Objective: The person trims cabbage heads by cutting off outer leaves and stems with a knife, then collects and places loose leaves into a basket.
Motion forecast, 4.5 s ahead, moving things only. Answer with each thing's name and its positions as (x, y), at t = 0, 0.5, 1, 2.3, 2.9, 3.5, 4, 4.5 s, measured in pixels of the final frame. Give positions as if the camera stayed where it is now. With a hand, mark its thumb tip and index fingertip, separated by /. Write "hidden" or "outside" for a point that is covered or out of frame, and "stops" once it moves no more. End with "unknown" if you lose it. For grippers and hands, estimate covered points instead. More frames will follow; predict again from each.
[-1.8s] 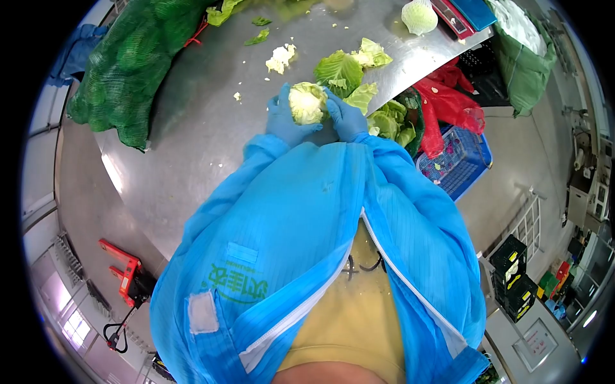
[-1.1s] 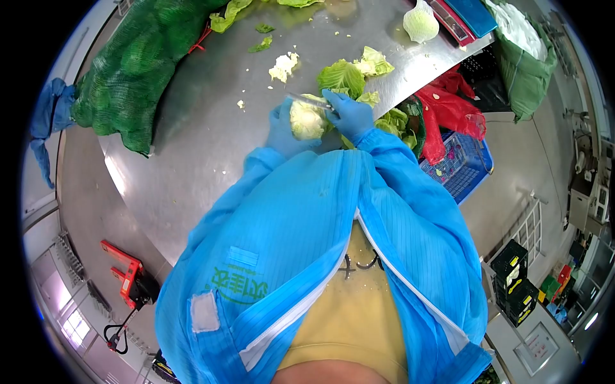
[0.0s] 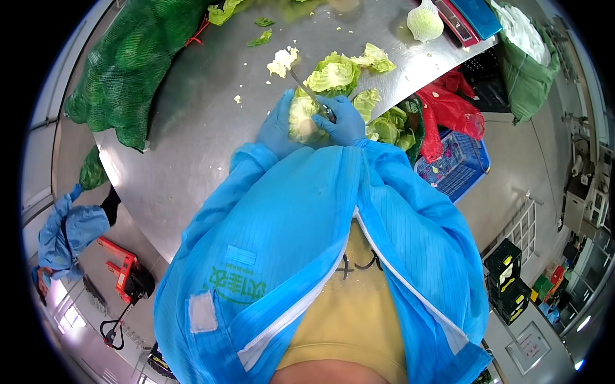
pale green cabbage head: (305, 116) (305, 115) (300, 125) (296, 104) (301, 105) (306, 104) (304, 106) (305, 112)
curved steel knife: (310, 93) (315, 93) (312, 78) (302, 103) (306, 98) (309, 92) (322, 98) (300, 92)
left hand: (312, 143)/(289, 93) (309, 142)/(291, 94) (303, 147)/(286, 106) (311, 124)/(275, 89) (314, 128)/(279, 89) (319, 128)/(282, 88) (316, 129)/(281, 87) (311, 134)/(292, 89)
right hand: (316, 117)/(320, 100) (311, 120)/(316, 112) (309, 93)/(313, 101) (312, 117)/(318, 93) (315, 110)/(320, 91) (318, 106)/(324, 90) (313, 106)/(322, 91) (316, 107)/(313, 85)

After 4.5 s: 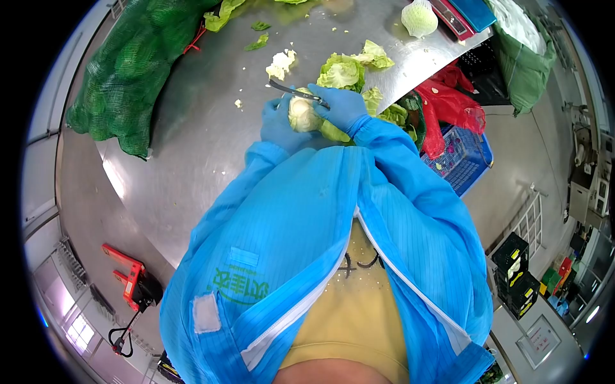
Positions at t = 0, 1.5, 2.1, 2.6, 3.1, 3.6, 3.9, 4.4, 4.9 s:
pale green cabbage head: (305, 112) (304, 123) (297, 123) (300, 124) (302, 123) (296, 119) (288, 111) (295, 113) (303, 102)
curved steel knife: (299, 93) (354, 65) (310, 92) (293, 96) (290, 99) (336, 80) (314, 90) (321, 101) (328, 101)
light green cabbage leaf: (332, 125) (341, 84) stops
left hand: (312, 134)/(291, 90) (306, 146)/(288, 101) (310, 142)/(291, 106) (306, 142)/(288, 103) (309, 139)/(297, 104) (308, 143)/(280, 98) (300, 133)/(275, 95) (306, 135)/(274, 118) (310, 129)/(293, 81)
right hand: (316, 107)/(311, 86) (346, 74)/(350, 68) (310, 116)/(310, 103) (315, 109)/(314, 104) (317, 103)/(316, 101) (329, 97)/(331, 91) (316, 113)/(321, 96) (316, 108)/(320, 93) (322, 111)/(331, 90)

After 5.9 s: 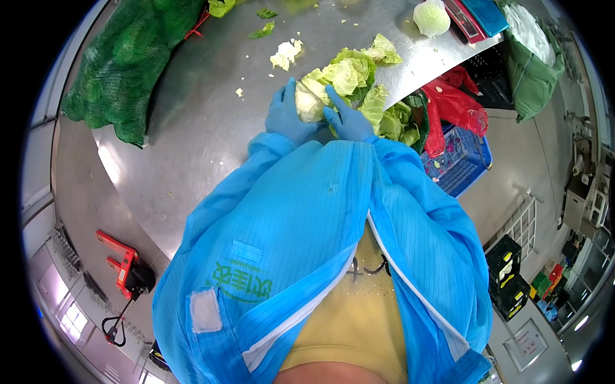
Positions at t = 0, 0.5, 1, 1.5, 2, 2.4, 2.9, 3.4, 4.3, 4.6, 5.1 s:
pale green cabbage head: (311, 100) (312, 101) (310, 103) (309, 107) (302, 109) (300, 113) (305, 115) (303, 118) (298, 117) (277, 105) (317, 89)
curved steel knife: (316, 97) (329, 96) (320, 90) (348, 69) (337, 64) (309, 86) (310, 74) (304, 97) (349, 62) (360, 60) (354, 75)
broad pale cabbage leaf: hidden hidden hidden hidden hidden hidden (320, 103) (324, 94) (333, 94) (332, 128) (332, 128)
left hand: (322, 121)/(292, 81) (319, 123)/(291, 81) (317, 127)/(294, 80) (315, 131)/(293, 85) (311, 135)/(291, 86) (306, 139)/(289, 89) (307, 143)/(300, 92) (303, 139)/(301, 90) (304, 144)/(286, 94) (277, 120)/(268, 92) (300, 137)/(273, 75)
right hand: (324, 110)/(330, 87) (330, 104)/(331, 89) (318, 102)/(323, 85) (335, 94)/(337, 82) (336, 87)/(344, 68) (319, 107)/(323, 91) (330, 87)/(329, 79) (321, 105)/(313, 93) (353, 81)/(360, 83) (356, 77)/(363, 77) (349, 74)/(331, 79)

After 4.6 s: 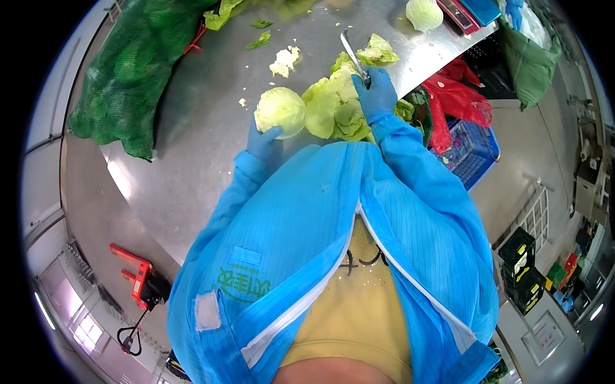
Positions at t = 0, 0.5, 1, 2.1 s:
pale green cabbage head: (280, 112) (316, 93) (313, 102) (287, 98)
curved steel knife: (357, 61) (351, 77) (352, 86) (323, 74)
left hand: (279, 127)/(270, 100) (302, 141)/(272, 83) (306, 133)/(309, 79) (306, 131)/(262, 74)
right hand: (354, 79)/(361, 78) (346, 76)/(329, 83) (338, 82)/(325, 94) (324, 97)/(335, 96)

